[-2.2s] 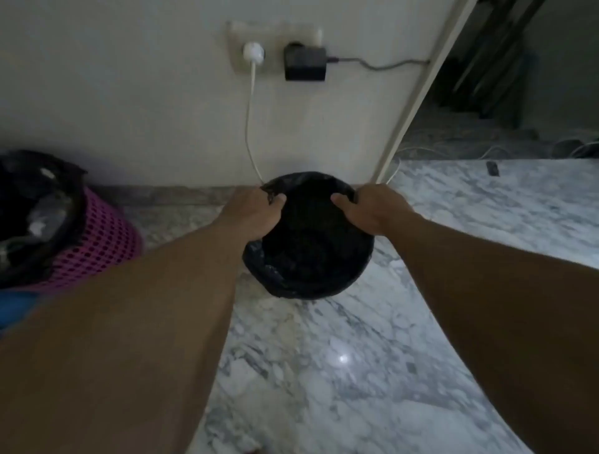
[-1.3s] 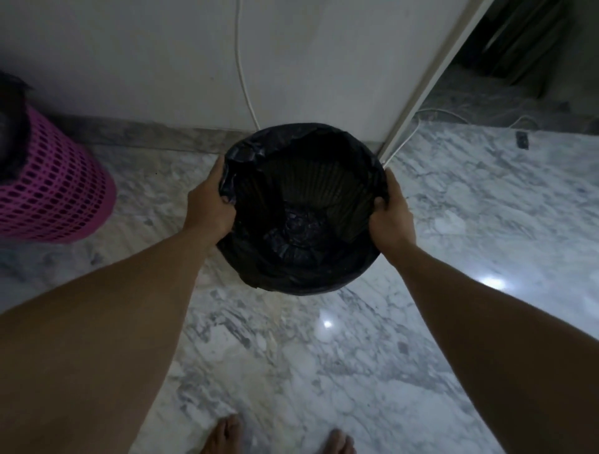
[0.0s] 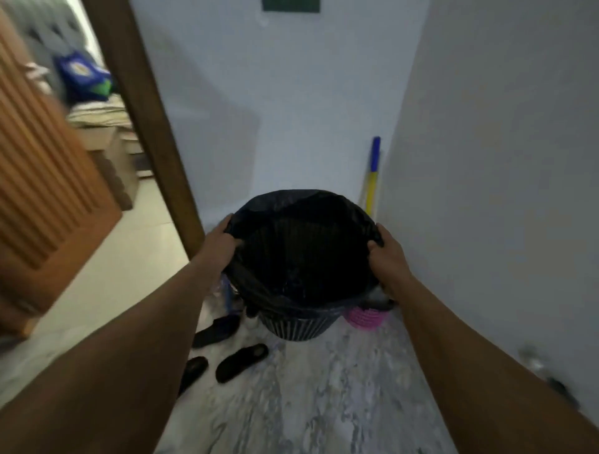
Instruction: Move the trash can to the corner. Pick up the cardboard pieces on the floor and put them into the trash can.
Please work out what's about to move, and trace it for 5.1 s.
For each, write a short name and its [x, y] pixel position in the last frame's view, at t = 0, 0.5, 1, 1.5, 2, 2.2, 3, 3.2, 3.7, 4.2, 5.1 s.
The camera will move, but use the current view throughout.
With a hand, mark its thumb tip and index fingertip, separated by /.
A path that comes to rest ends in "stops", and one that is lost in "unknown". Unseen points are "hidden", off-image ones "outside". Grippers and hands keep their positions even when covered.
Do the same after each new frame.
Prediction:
black mesh trash can with liner: [303, 260] [9, 385] hidden hidden hidden hidden hidden hidden hidden hidden hidden
left hand: [239, 246]/[247, 217] outside unknown
right hand: [371, 244]/[369, 226] [43, 325]/[21, 303] unknown

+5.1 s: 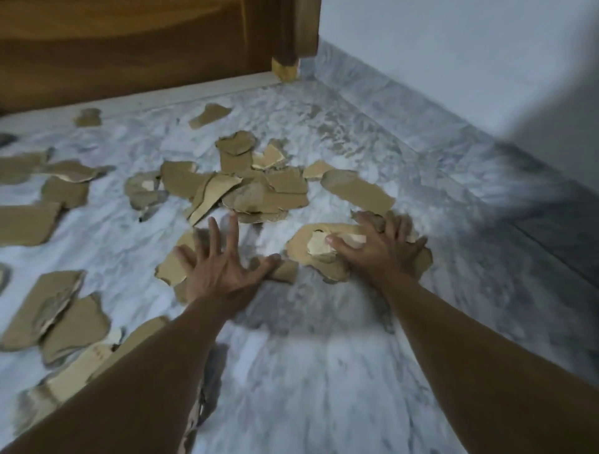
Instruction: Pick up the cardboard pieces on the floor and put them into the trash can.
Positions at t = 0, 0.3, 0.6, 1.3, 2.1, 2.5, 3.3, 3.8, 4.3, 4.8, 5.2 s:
bunch of torn cardboard pieces: [295, 234] [275, 226] [279, 214] [282, 247] [264, 281] [271, 293] [272, 293] [280, 299] [417, 288] hidden hidden
left hand: [273, 251]/[228, 211] [248, 229]/[218, 231] [252, 187]/[236, 171] [239, 210]/[226, 192] [250, 255]/[228, 220] [251, 263]/[227, 231] [262, 281]/[247, 268] [255, 289]/[265, 261] [400, 260]/[396, 196] unknown
right hand: [330, 237]/[356, 213] [309, 221]/[334, 204] [298, 192]/[320, 172] [319, 198]/[351, 193] [264, 233]/[288, 222] [272, 260]/[303, 232] [288, 286]/[333, 269] [310, 294]/[326, 273] [502, 303]/[534, 257] unknown

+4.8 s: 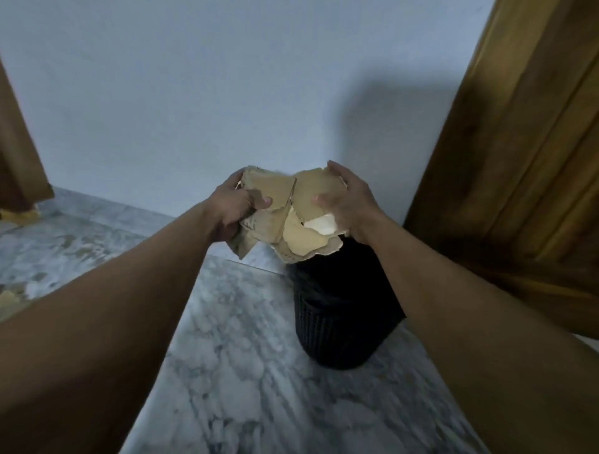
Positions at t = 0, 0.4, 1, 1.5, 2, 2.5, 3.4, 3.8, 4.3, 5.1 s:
bunch of torn cardboard pieces: [288, 213] [356, 243] hidden hidden hidden hidden hidden hidden hidden hidden
left hand: [269, 206]/[261, 175] [346, 231]/[333, 209] [206, 251]/[204, 241] outside outside outside unknown
right hand: [313, 202]/[326, 166] [379, 228]/[394, 209] [268, 220]/[271, 209] [37, 433]/[78, 387] outside outside outside unknown

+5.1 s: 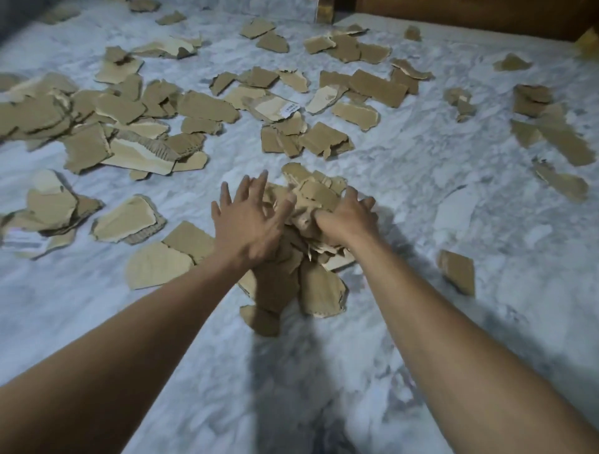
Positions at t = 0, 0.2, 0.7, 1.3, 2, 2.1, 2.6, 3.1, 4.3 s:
bunch of torn cardboard pieces: [298, 229] [288, 233] [290, 242] [340, 252] outside outside hidden outside hidden
left hand: [290, 196]/[265, 173] [307, 265]/[253, 235] [274, 227]/[243, 210] [324, 221]/[318, 210] outside outside unknown
right hand: [313, 207]/[347, 188] [299, 180]/[322, 159] [300, 197]/[338, 179] [349, 209]/[368, 207] outside outside unknown

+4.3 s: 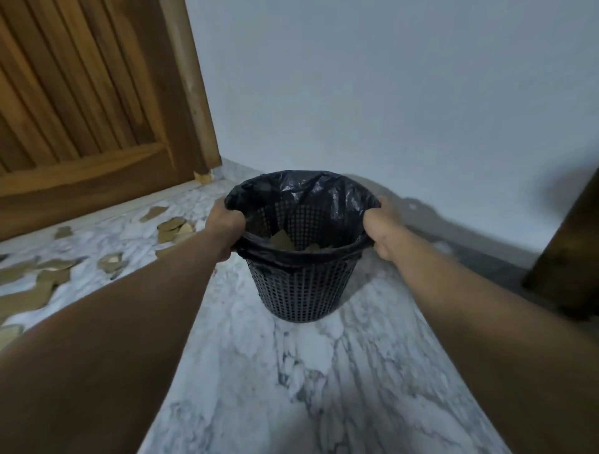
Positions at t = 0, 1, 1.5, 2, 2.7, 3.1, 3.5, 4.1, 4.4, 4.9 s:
black mesh trash can with liner: [301, 243] [270, 237] stops
bunch of cardboard pieces with white label: outside outside outside outside [17, 417] [11, 419] [31, 404] [34, 412] [28, 409] [44, 404]
left hand: [234, 225]/[239, 204] [146, 256]/[152, 248] outside outside outside outside outside outside outside outside
right hand: [370, 219]/[360, 208] [225, 225]/[243, 192] [74, 412]/[95, 368] outside outside outside outside outside outside outside

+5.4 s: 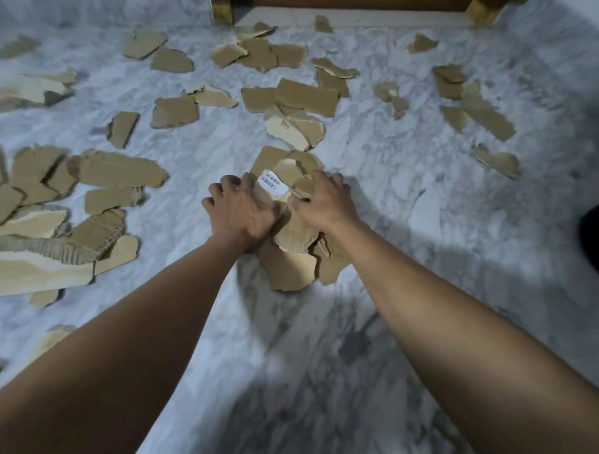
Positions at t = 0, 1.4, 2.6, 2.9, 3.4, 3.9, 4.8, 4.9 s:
bunch of cardboard pieces with white label: [288, 211] [539, 134] outside outside hidden hidden hidden hidden
small bunch of cardboard scraps: [468, 103] [468, 103] [468, 103] [468, 103] [474, 112] [450, 92] [423, 111] [421, 119]
left hand: [282, 200]/[250, 186] [530, 107]/[522, 90] outside [498, 85]/[492, 83] [411, 90]/[385, 60] [398, 80]/[379, 60] [414, 78]/[407, 74] [417, 87]/[407, 84]
right hand: [289, 199]/[314, 172] [574, 108]/[590, 97] outside outside [465, 114]/[511, 117] [454, 67]/[471, 83] [441, 96]/[450, 84] [442, 105]/[452, 92]

